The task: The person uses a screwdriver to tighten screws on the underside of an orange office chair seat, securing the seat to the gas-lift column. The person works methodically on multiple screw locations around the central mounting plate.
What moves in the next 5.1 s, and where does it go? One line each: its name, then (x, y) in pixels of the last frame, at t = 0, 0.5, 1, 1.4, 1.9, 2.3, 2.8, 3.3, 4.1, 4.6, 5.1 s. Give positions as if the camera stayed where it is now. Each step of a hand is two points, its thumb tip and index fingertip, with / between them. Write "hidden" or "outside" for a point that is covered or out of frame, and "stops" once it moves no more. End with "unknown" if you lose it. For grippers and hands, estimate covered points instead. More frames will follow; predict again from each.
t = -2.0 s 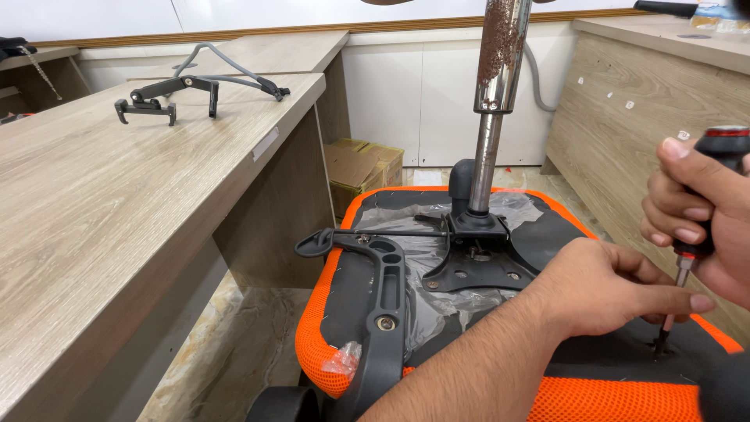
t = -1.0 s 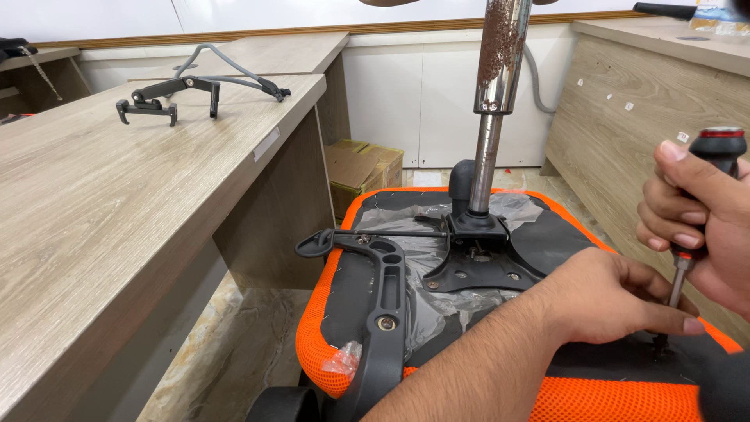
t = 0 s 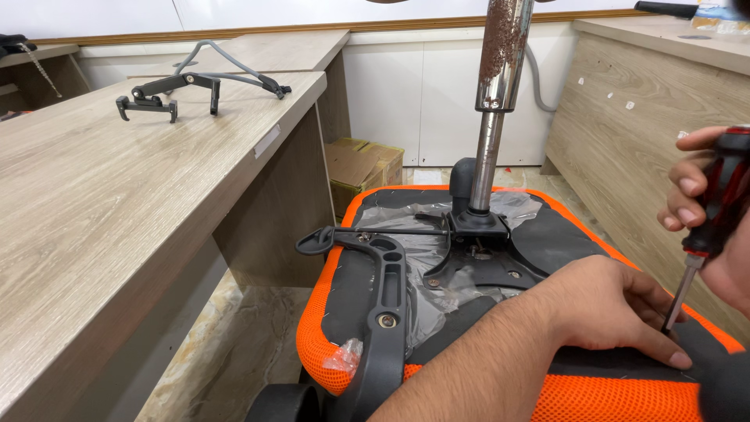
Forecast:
black and red screwdriver: (707, 232) (697, 232) (686, 231) (685, 231) (679, 230) (698, 228) (698, 229) (699, 231) (697, 233) (691, 231) (686, 232)
left hand: (681, 367)/(668, 326) (687, 368)/(658, 325) (674, 356)/(655, 325) (680, 358)/(655, 323) (677, 356)/(658, 323) (680, 356)/(663, 320) (680, 354)/(660, 319) (674, 358)/(660, 324) (670, 361)/(644, 324) (667, 357)/(648, 320) (681, 363)/(645, 324)
right hand: (749, 147)/(691, 156) outside/(696, 171) outside/(679, 154) (745, 132)/(680, 148) (732, 136)/(678, 148) outside/(697, 146) outside/(690, 143) outside/(702, 160) outside/(694, 153) (676, 138)/(674, 162) (645, 175)/(655, 191)

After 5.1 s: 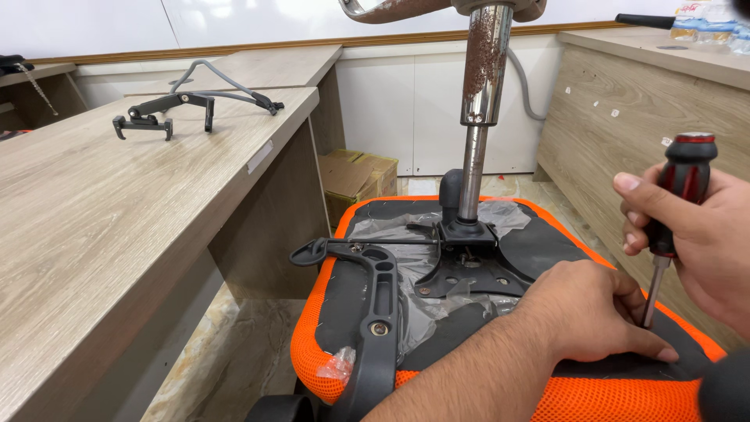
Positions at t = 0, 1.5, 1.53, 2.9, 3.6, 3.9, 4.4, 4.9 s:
left hand: (666, 367)/(632, 329) (655, 362)/(647, 332) (656, 363)/(645, 333) (648, 363)/(634, 326) (649, 359)/(646, 324) (649, 361)/(642, 327) (647, 361)/(656, 328) (647, 365)/(639, 343)
right hand: (625, 184)/(635, 199) outside/(663, 189) outside/(662, 191) (680, 180)/(662, 181) (739, 177)/(669, 194) (732, 161)/(669, 189) (737, 153)/(660, 192) (743, 148)/(656, 188)

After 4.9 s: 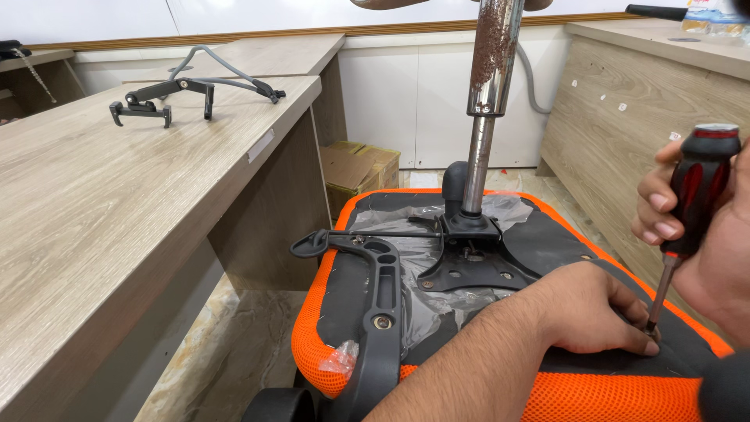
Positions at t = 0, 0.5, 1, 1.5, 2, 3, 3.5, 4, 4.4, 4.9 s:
black and red screwdriver: (681, 236) (675, 234) (681, 234) (679, 233) (678, 233) (675, 230) (674, 231) (671, 230) (678, 227) (665, 229)
left hand: (651, 359)/(644, 337) (653, 359)/(638, 334) (652, 358)/(637, 331) (655, 358)/(635, 334) (663, 361)/(628, 344) (671, 363)/(626, 341) (665, 361)/(628, 340) (674, 359)/(623, 341) (656, 358)/(637, 338) (655, 356)/(633, 335)
right hand: outside/(667, 180) (749, 135)/(668, 184) outside/(669, 176) (745, 144)/(666, 191) outside/(676, 172) (733, 136)/(663, 167) (734, 136)/(669, 151) (735, 136)/(657, 151) (736, 137)/(666, 151) (667, 151)/(662, 162)

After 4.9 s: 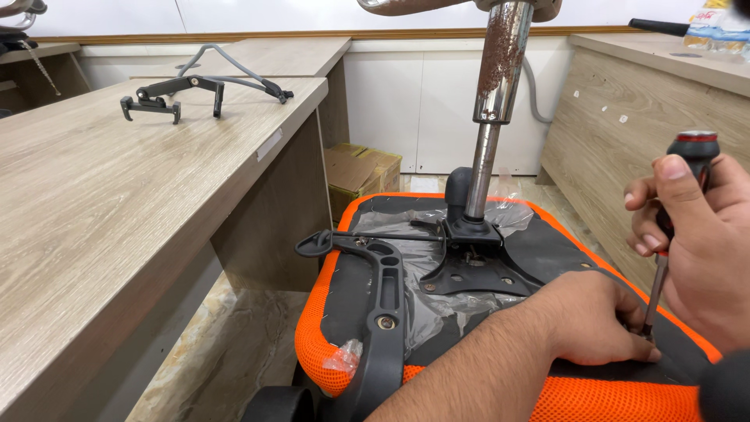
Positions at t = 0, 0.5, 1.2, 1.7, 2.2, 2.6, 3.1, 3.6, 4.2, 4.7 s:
black and red screwdriver: (668, 238) (665, 236) (652, 232) (654, 236) (677, 219) (702, 192) (632, 249) (577, 247) (578, 245) (587, 238)
small dark screw: (646, 335) (649, 335) (641, 329) (641, 332) (646, 312) (607, 255) hidden hidden hidden hidden
left hand: (656, 364)/(634, 343) (655, 366)/(632, 347) (654, 360)/(627, 342) (652, 363)/(627, 346) (671, 340)/(634, 322) (617, 273)/(599, 264) (502, 222)/(491, 217) (498, 245)/(487, 240) (500, 246)/(490, 242) (504, 254)/(490, 246)
right hand: (672, 161)/(666, 172) (665, 162)/(665, 177) (666, 157)/(643, 167) (678, 158)/(641, 170) (741, 139)/(677, 157) outside/(701, 149) (705, 194)/(658, 210) (620, 220)/(605, 235) (617, 218)/(604, 236) (636, 209)/(618, 229)

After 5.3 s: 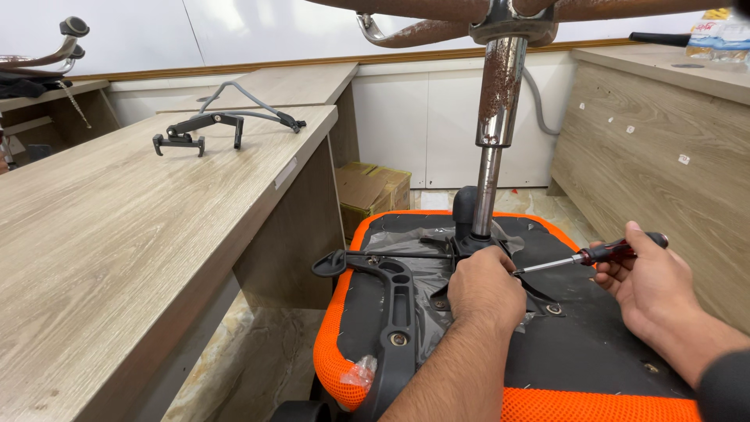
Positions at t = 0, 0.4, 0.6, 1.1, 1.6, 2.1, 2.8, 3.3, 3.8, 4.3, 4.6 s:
black and red screwdriver: (592, 254) (607, 243) (602, 239) (590, 242) (612, 251) (582, 246) (614, 251) (597, 256) (628, 254) (628, 253) (636, 254)
left hand: (513, 284)/(509, 274) (509, 280)/(502, 265) (522, 283)/(507, 273) (485, 274)/(482, 260) (466, 264)/(464, 255) (475, 266)/(466, 258) (505, 302)/(515, 283) (512, 291)/(511, 280) (536, 301)/(531, 288) (543, 312)/(548, 300) (518, 299)/(528, 293)
right hand: (636, 225)/(623, 244) (646, 218)/(657, 225) (631, 213)/(654, 208) (620, 214)/(636, 211) (652, 229)/(647, 245) (617, 222)/(625, 221) (656, 212)/(664, 204) (632, 219)/(646, 207) (668, 212)/(670, 193) (671, 212)/(674, 195) (680, 210)/(679, 194)

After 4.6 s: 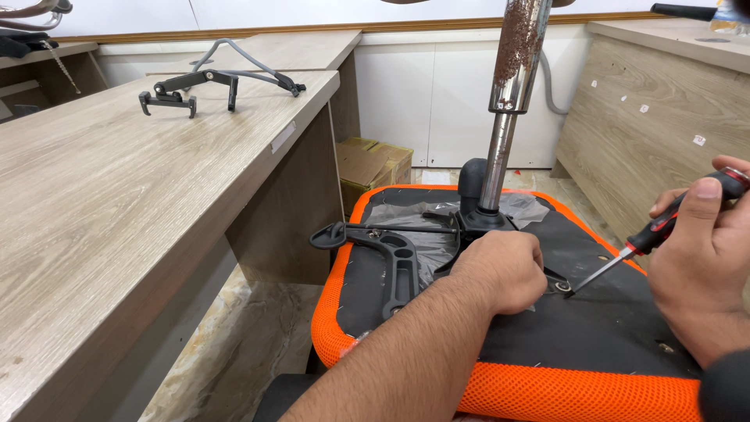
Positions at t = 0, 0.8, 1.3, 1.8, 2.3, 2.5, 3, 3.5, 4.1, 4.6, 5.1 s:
black and red screwdriver: (656, 231) (653, 232) (644, 231) (641, 223) (590, 208) (591, 205) (601, 207) (600, 209) (598, 211) (600, 208) (590, 206)
left hand: (526, 275)/(536, 269) (569, 297)/(561, 288) (572, 290)/(565, 286) stops
right hand: (712, 183)/(710, 167) (701, 191)/(710, 171) (670, 200)/(704, 165) (669, 184)/(700, 150) (592, 153)/(602, 120) (593, 153)/(604, 120) (601, 142)/(620, 135) (637, 119)/(608, 158) (627, 120)/(608, 161) (628, 121)/(613, 152) (625, 116)/(594, 140)

